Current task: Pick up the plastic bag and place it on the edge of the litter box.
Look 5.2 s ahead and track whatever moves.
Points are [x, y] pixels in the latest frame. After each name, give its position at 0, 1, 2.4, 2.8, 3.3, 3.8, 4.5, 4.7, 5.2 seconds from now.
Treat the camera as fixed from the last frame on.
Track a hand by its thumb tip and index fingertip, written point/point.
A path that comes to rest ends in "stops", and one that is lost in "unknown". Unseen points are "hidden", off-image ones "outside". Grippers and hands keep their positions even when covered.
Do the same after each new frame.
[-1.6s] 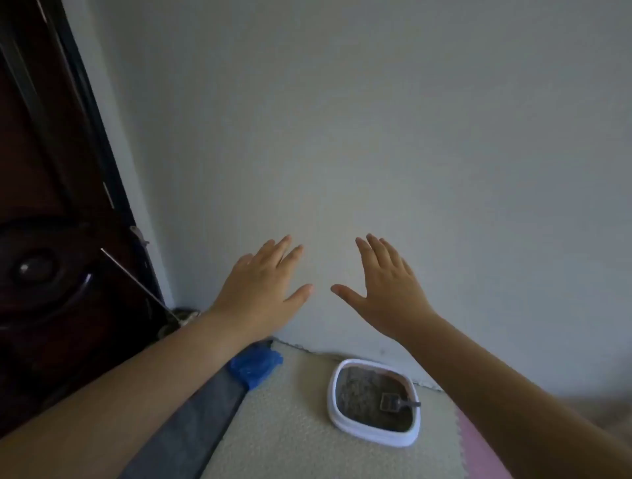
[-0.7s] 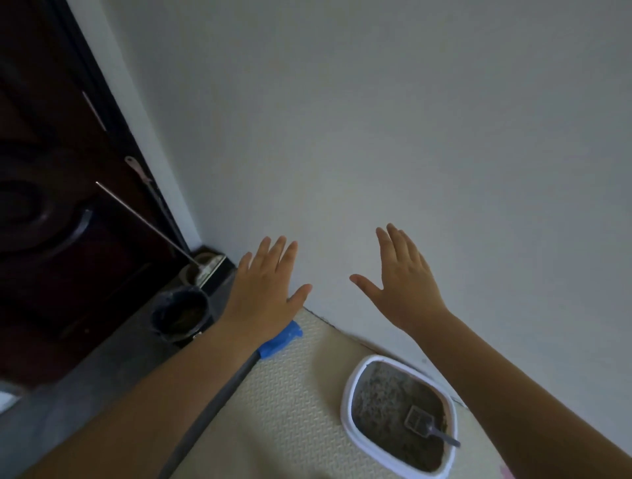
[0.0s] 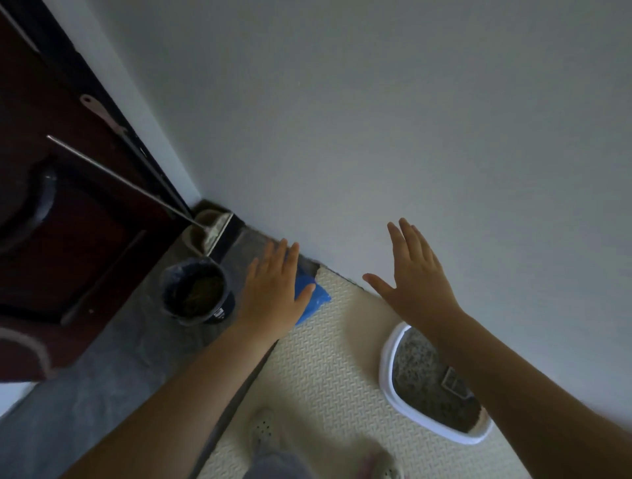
blue plastic bag: [310, 297] [310, 297] [312, 337] [322, 345] [325, 335] [342, 339] [355, 335] [353, 340] [351, 348]
left hand: [312, 278]/[292, 238] [295, 309]/[289, 294] [304, 324]/[311, 319] [320, 324]/[329, 319] [327, 352]/[319, 336] [337, 330]/[332, 332] [345, 332]/[343, 331] [345, 332]/[344, 331] [353, 338]/[351, 337]
right hand: [364, 270]/[392, 223] [306, 305]/[309, 287] [333, 351]/[327, 340] [339, 353]/[336, 346] [342, 353]/[337, 339] [352, 359]/[348, 347] [349, 347]/[348, 332] [351, 346]/[350, 336] [360, 364]/[359, 352]

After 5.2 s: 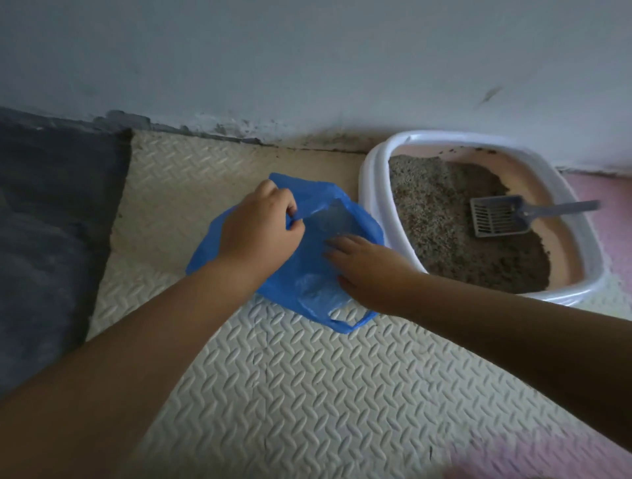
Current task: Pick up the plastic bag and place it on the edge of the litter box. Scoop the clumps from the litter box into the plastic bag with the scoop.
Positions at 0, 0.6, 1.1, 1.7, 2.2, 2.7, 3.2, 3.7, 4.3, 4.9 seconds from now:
blue plastic bag: [301, 252] [331, 243] [331, 249] [341, 259] [334, 243] [330, 248] [325, 249] stops
gray slotted litter scoop: [512, 215] [512, 215] [512, 215] [512, 215] [508, 215] [519, 225] [456, 228] [430, 214] [484, 209] [503, 192]
bunch of litter clumps: hidden hidden hidden hidden hidden hidden hidden [422, 199] [480, 200] [500, 188]
left hand: [296, 216]/[289, 215] [326, 221]/[323, 192] [357, 196]/[364, 181] [401, 188]/[401, 182] [403, 189]/[396, 189] [406, 183]/[398, 184] [393, 175]/[390, 176] stops
right hand: [339, 274]/[324, 251] [407, 191]/[371, 174] [413, 186]/[406, 175] [428, 194]/[426, 183] [565, 222]/[558, 196] [564, 220]/[552, 211] [490, 228]/[486, 233] [458, 232]/[459, 233] [516, 240]/[515, 237] [536, 226]/[531, 216]

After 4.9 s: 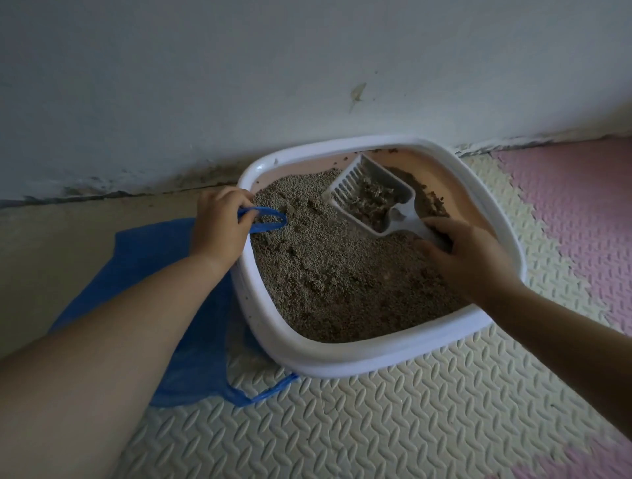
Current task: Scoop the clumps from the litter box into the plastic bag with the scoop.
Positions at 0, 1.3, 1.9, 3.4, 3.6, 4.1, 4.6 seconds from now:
gray slotted litter scoop: [383, 203] [405, 228] [385, 199] [390, 212] [385, 213] [374, 220] [379, 213]
bunch of litter clumps: [371, 202] [393, 221] [372, 186] [377, 208] [369, 212] [358, 220] [363, 213]
right hand: [417, 240]/[413, 228] [433, 236]/[436, 238] [398, 228]/[399, 225] [427, 248]/[428, 232] [424, 251]/[425, 235] [416, 252]/[420, 237] [414, 251]/[419, 237]

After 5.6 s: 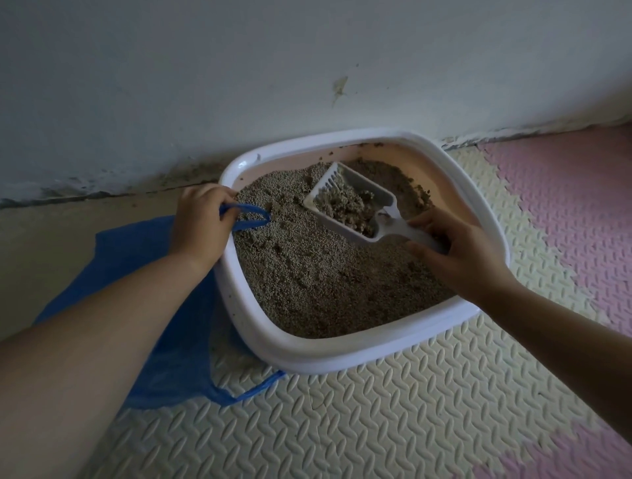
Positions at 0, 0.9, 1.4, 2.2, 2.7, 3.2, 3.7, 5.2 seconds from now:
blue plastic bag: [158, 316] [158, 317] [142, 326] [142, 324] [103, 342] [85, 349] [86, 348] [90, 345]
gray slotted litter scoop: [363, 207] [350, 228] [324, 238] [279, 266] [164, 281] [145, 286] [141, 288] [170, 308]
bunch of litter clumps: [351, 207] [334, 226] [313, 235] [273, 263] [174, 279] [158, 290] [152, 337] [167, 355]
left hand: [233, 207]/[234, 205] [233, 207]/[234, 207] [215, 220]/[196, 179] [143, 295]/[130, 309] [87, 282]/[80, 298] [74, 285]/[65, 300] [74, 283]/[69, 300] [84, 290]/[76, 305]
right hand: [406, 246]/[410, 229] [396, 259]/[396, 239] [375, 268]/[371, 248] [332, 292]/[325, 273] [224, 271]/[207, 266] [198, 267]/[181, 266] [195, 276]/[161, 278] [245, 287]/[208, 287]

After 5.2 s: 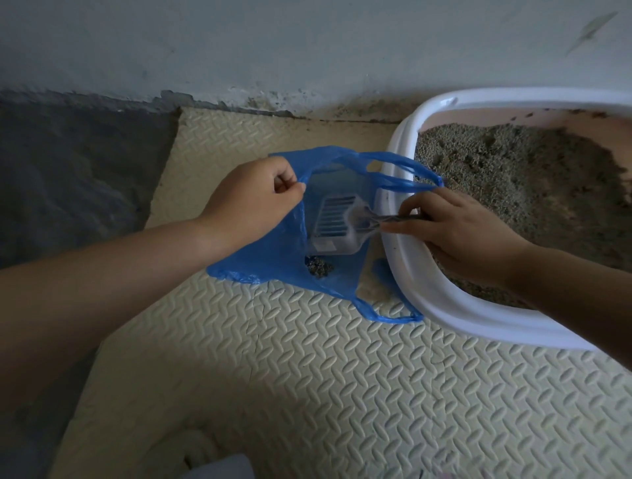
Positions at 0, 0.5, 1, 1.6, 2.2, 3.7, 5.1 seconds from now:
blue plastic bag: [294, 229] [296, 227] [293, 231] [296, 232] [313, 238] [311, 218] [313, 212]
gray slotted litter scoop: [350, 222] [349, 215] [349, 216] [356, 200] [441, 229] [447, 195] [580, 164]
left hand: [302, 182]/[293, 193] [304, 180]/[295, 193] [302, 181]/[293, 195] [305, 181]/[295, 193] [337, 190]/[328, 193] [420, 184]/[408, 137] [419, 184]/[407, 137]
right hand: [426, 225]/[386, 214] [436, 228]/[391, 215] [441, 227]/[396, 214] [437, 224]/[404, 214] [536, 231]/[510, 234] [467, 217]/[473, 222] [616, 217]/[611, 224]

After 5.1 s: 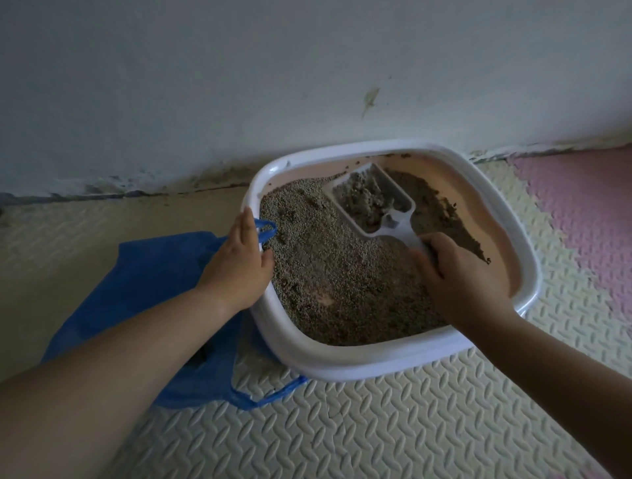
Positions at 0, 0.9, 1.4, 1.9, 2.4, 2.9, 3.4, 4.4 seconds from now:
gray slotted litter scoop: [379, 207] [392, 243] [333, 219] [346, 205] [371, 203] [364, 208] [371, 199] [367, 207]
bunch of litter clumps: [363, 200] [381, 241] [321, 215] [338, 187] [360, 191] [353, 198] [360, 194] [358, 202]
right hand: [412, 246]/[416, 250] [425, 266]/[429, 270] [357, 230]/[362, 239] [361, 231]/[366, 242] [394, 242]/[402, 251] [387, 251]/[391, 256] stops

